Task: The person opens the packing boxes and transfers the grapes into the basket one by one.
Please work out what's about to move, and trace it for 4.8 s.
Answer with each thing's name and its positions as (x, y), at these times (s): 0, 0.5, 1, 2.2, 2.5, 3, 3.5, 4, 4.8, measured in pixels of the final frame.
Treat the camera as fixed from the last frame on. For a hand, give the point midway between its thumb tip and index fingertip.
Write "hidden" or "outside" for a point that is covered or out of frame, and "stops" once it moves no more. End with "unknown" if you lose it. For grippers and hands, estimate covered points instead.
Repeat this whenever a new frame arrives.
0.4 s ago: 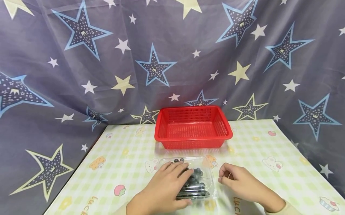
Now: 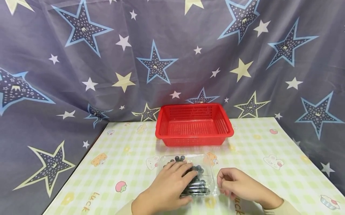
left hand: (190, 184) (190, 183) (190, 183) (191, 182) (190, 182) (189, 181) (187, 182) (183, 182) (175, 183)

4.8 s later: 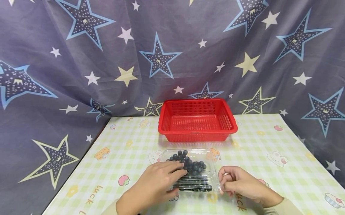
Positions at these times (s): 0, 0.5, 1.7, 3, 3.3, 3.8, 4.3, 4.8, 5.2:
left hand: (178, 179) (175, 180) (168, 183) (167, 182) (167, 182) (167, 181) (164, 179) (165, 173) (165, 170)

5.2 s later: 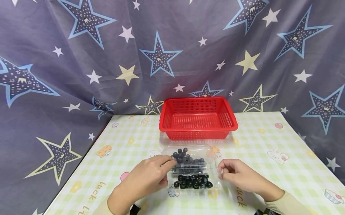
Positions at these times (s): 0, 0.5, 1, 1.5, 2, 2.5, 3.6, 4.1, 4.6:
clear plastic clamshell box: (190, 167) (191, 166) (190, 165) (190, 163) (191, 161) (191, 159) (190, 157) stops
left hand: (166, 167) (165, 161) (166, 154) (170, 148) (170, 140) (170, 135) (167, 129) (161, 129) (158, 129)
right hand: (215, 174) (210, 170) (207, 167) stops

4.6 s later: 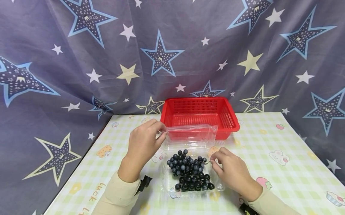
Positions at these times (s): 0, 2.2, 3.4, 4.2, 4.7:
large bunch of blue-black grapes: (187, 165) (198, 161) (213, 156) (222, 149) (227, 143)
right hand: (207, 161) (203, 144) (215, 135) (225, 127) (232, 118)

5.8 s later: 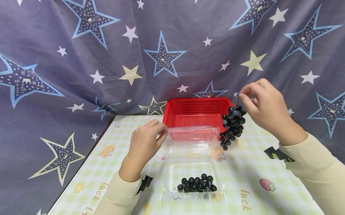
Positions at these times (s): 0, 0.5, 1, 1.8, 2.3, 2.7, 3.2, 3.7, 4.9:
large bunch of blue-black grapes: (232, 125) (230, 117) (225, 116) (217, 119) (216, 122) (210, 123) (208, 124) (206, 124) (200, 125)
right hand: (237, 96) (232, 90) (225, 89) (219, 105) (217, 110) (215, 114) (216, 116) (215, 119) (214, 121)

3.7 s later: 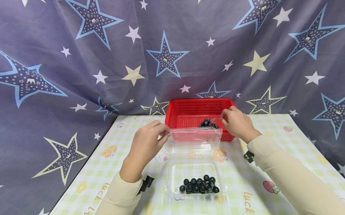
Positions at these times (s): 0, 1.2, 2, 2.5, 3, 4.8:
right hand: (218, 120) (217, 122) (218, 123) (222, 130) (221, 149) (210, 185)

